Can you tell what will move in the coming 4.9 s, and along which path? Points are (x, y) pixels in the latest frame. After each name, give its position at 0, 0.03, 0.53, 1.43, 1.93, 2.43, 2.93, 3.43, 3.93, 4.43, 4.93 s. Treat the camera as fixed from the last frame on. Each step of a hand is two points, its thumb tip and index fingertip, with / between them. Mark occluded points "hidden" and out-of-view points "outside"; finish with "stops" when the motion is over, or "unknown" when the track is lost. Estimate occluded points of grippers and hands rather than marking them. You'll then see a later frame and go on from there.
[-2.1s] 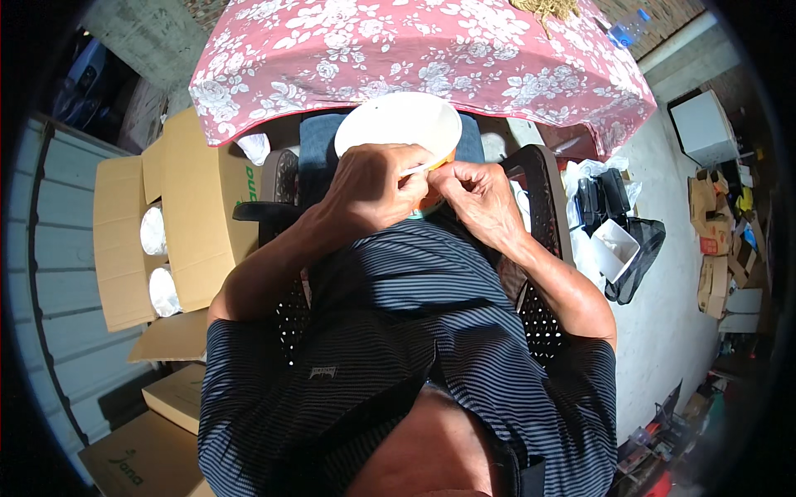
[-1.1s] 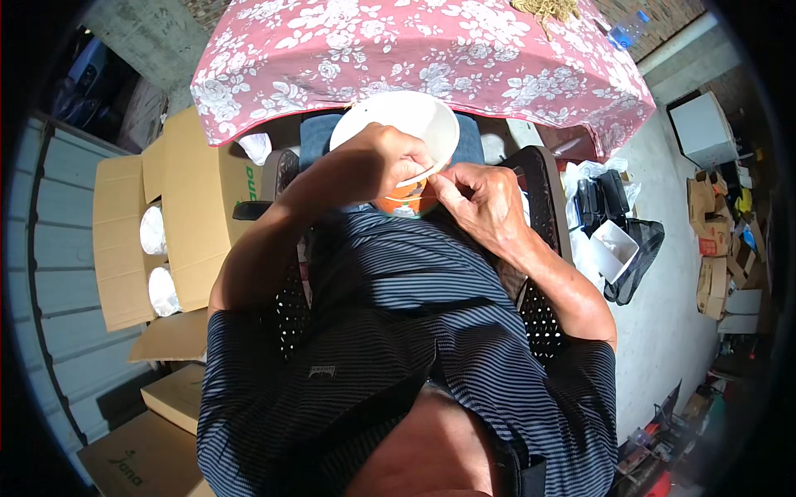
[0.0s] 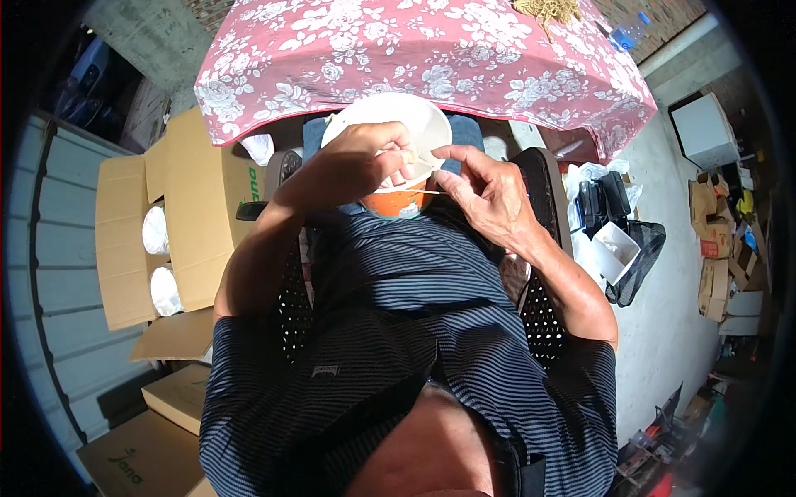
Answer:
orange paper bucket with white inside: (389, 152) (389, 152) (397, 152) (412, 156) (412, 161) (395, 195) (391, 191) (397, 186) (404, 185) stops
piece of tan twine: (425, 190) (425, 190) (434, 169) (411, 113) (431, 77) (442, 107) (433, 103) (439, 111) (442, 121) (438, 121) (430, 119)
left hand: (396, 155)/(402, 162) (398, 155)/(403, 161) (419, 165)/(424, 155) (376, 91)/(389, 102) (382, 62)/(392, 76) (432, 99)/(427, 106) (429, 103)/(415, 118) (428, 106)/(431, 106) (418, 119)/(423, 95) (431, 129)/(434, 111) (424, 116)/(430, 115)
right hand: (442, 178)/(439, 156) (440, 178)/(440, 157) (444, 173)/(439, 178) (460, 107)/(453, 106) (447, 41)/(444, 55) (469, 109)/(458, 119) (440, 141)/(433, 122) (441, 126)/(439, 128) (451, 131)/(451, 133) (445, 123)/(447, 130) (439, 123)/(427, 121)

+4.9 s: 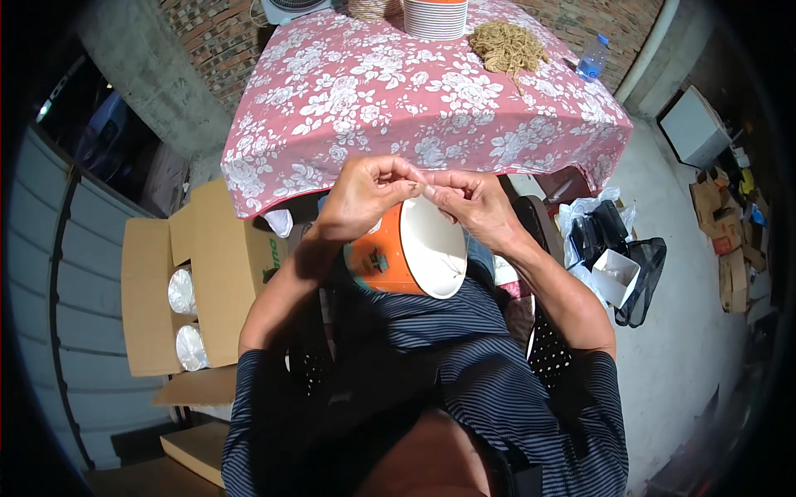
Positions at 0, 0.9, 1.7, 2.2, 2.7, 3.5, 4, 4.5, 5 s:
orange paper bucket with white inside: (408, 246) (408, 251) (410, 249) (411, 252) (409, 249) (406, 248) (403, 246) (404, 253) (472, 219)
piece of tan twine: (420, 188) (421, 190) (422, 187) (420, 188) (427, 190) (424, 187) (432, 193) (435, 200) (461, 180)
left hand: (415, 186)/(421, 184) (415, 186)/(407, 175) (417, 187)/(411, 178) (411, 186)/(411, 181) (418, 192)/(418, 184) (419, 184)/(423, 186) (405, 178)/(412, 167) (420, 202)/(420, 192) (414, 204)/(409, 196)
right hand: (427, 190)/(419, 189) (422, 200)/(426, 194) (422, 198)/(432, 196) (424, 196)/(436, 190) (431, 196)/(438, 177) (431, 198)/(432, 193) (447, 198)/(444, 204) (441, 203)/(444, 206) (499, 158)/(499, 172)

